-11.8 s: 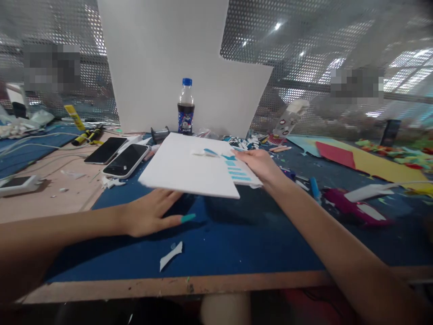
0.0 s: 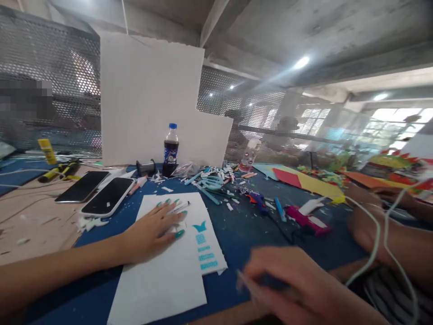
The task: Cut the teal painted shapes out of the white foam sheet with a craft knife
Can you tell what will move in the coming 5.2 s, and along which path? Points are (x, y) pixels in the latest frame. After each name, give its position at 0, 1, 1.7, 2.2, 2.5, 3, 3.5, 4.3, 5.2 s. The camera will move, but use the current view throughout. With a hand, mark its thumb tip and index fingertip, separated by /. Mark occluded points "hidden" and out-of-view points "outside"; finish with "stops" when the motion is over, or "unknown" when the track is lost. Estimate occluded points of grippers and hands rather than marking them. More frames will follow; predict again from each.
green craft knife: hidden (215, 176) (203, 199) (210, 208) (211, 198) (214, 201) stops
white pen with blue tip: (181, 207) (174, 198) (175, 199) stops
left hand: (176, 233)/(185, 216) (167, 215)/(177, 204) (165, 216)/(176, 204) (164, 215)/(174, 205) (163, 216)/(177, 206) (162, 217)/(177, 207) (165, 214)/(176, 205) stops
right hand: (245, 280)/(246, 287) (212, 179)/(204, 173) (209, 183)/(200, 197) (211, 192)/(207, 207) (205, 194)/(210, 201) (205, 196)/(210, 206) (210, 193)/(204, 207) (202, 205)/(208, 207) (201, 212)/(204, 209)

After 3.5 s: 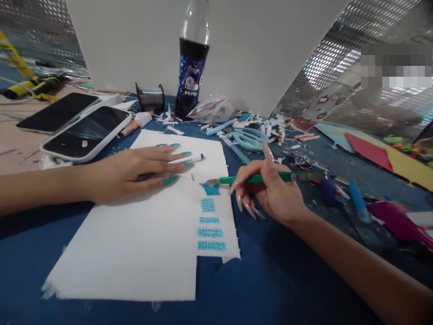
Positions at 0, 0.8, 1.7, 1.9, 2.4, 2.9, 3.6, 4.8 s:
green craft knife: (260, 179) (263, 177) (264, 181) (264, 180) (267, 182) (263, 179) (261, 177) (281, 173)
right hand: (264, 159)/(239, 183) (237, 179)/(248, 184) (232, 191)/(240, 187) (232, 190)/(239, 186) (230, 198)/(235, 189) (276, 154)/(267, 200) (273, 153)/(270, 198) (287, 145)/(290, 196)

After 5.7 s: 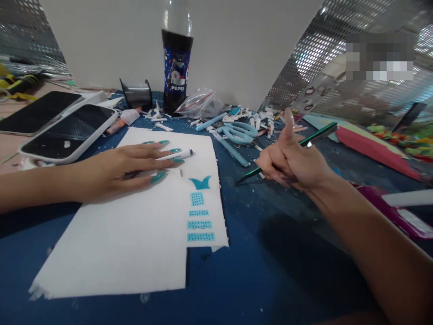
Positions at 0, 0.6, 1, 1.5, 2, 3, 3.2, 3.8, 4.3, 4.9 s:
green craft knife: (288, 153) (244, 167) (242, 167) (243, 170) (242, 170) (279, 161) (281, 159) (243, 164) (240, 163) (236, 161)
right hand: (294, 115)/(296, 171) (259, 133)/(255, 189) (254, 135)/(250, 190) (246, 144)/(248, 193) (246, 149)/(249, 191) (284, 138)/(281, 186) (297, 124)/(292, 182) (255, 134)/(243, 184) (246, 136)/(241, 183) (239, 135)/(242, 181)

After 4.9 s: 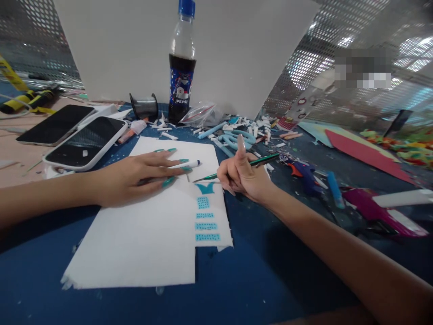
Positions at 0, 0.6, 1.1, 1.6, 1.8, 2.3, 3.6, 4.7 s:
green craft knife: (238, 168) (240, 168) (250, 165) (254, 165) (256, 164) (260, 162) (268, 218) (235, 220)
white pen with blue tip: (185, 165) (185, 165) (186, 165) (186, 165) (185, 165) (185, 165) (169, 150) (169, 150)
left hand: (163, 181)/(187, 170) (165, 182)/(186, 170) (163, 181)/(185, 169) (163, 182)/(185, 170) (163, 182)/(184, 171) (162, 182)/(184, 170) (169, 179)/(176, 156) (168, 179)/(176, 156)
right hand: (241, 146)/(243, 186) (246, 144)/(247, 183) (256, 141)/(258, 180) (264, 144)/(262, 182) (265, 141)/(265, 179) (271, 139)/(271, 176) (245, 193)/(235, 219) (209, 184)/(205, 213)

